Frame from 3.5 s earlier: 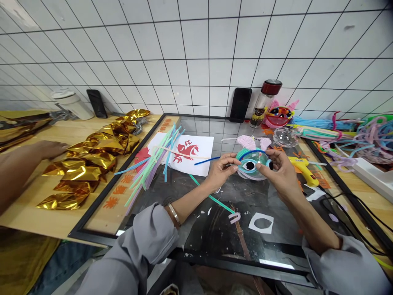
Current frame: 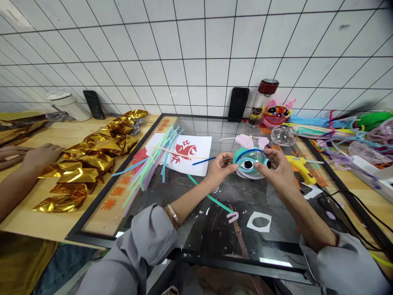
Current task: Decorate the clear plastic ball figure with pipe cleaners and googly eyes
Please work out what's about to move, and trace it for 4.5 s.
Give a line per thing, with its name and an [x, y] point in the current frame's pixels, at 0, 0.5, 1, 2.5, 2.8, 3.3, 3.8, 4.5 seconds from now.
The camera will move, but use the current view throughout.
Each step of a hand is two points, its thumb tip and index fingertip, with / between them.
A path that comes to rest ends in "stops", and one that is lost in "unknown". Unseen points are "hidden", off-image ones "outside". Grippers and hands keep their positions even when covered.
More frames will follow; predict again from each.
left hand: [240, 166]/[233, 158] [241, 166]/[239, 154] stops

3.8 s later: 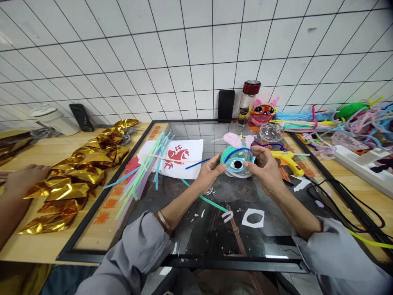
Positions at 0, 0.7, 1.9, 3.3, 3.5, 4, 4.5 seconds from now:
left hand: [228, 165]/[229, 152] [227, 162]/[228, 154] [227, 162]/[226, 153] [221, 155]/[220, 154] [219, 156]/[219, 153] [220, 159]/[220, 155] [224, 164]/[222, 154]
right hand: [241, 162]/[252, 149] [241, 163]/[250, 150] [240, 162]/[248, 151] [243, 161]/[249, 148] [252, 153]/[251, 147] [248, 159]/[253, 147] [249, 159]/[254, 148]

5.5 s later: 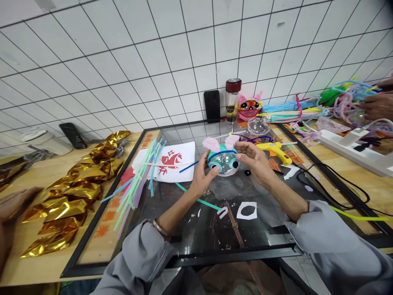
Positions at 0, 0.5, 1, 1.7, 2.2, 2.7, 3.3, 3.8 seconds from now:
right hand: [233, 155]/[236, 146] [232, 158]/[235, 148] [242, 153]/[230, 150] [237, 159]/[227, 160] [235, 165]/[225, 169] [241, 154]/[236, 151] [238, 154]/[234, 153] [241, 150]/[244, 149]

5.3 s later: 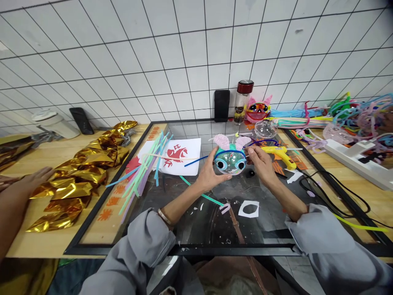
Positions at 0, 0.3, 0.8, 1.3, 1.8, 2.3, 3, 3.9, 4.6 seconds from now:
clear plastic ball figure with googly eyes, pink ears and blue pipe cleaner: [230, 160] [229, 160] [230, 156] [230, 155] [230, 152] [231, 152] [232, 156] [232, 159] [231, 159]
left hand: [232, 177]/[218, 146] [231, 176]/[217, 146] [231, 172]/[218, 145] [231, 173]/[216, 146] [231, 172]/[217, 145] [228, 167]/[218, 146] [228, 171]/[218, 148] [230, 174]/[221, 148] [230, 177]/[218, 147]
right hand: [248, 149]/[244, 153] [248, 149]/[244, 153] [249, 147]/[245, 151] [250, 147]/[245, 150] [249, 148]/[245, 150] [250, 148]/[244, 149] [251, 147]/[246, 151] [248, 149]/[245, 154] [250, 148]/[252, 150]

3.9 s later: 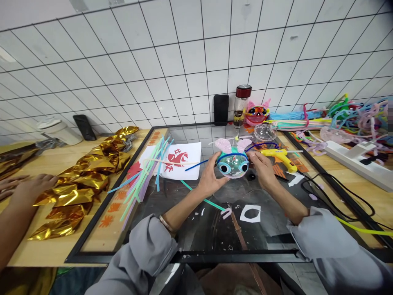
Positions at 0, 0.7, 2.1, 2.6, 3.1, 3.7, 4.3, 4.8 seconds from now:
short black pipe cleaner piece: hidden hidden hidden hidden hidden [255, 166] [253, 176] [255, 177]
right hand: [248, 153]/[245, 157] [250, 151]/[252, 154] [250, 152]/[247, 158] [251, 151]/[249, 155] [251, 151]/[250, 156] [262, 165]/[260, 166] [255, 174]/[251, 171] [253, 178]/[253, 177]

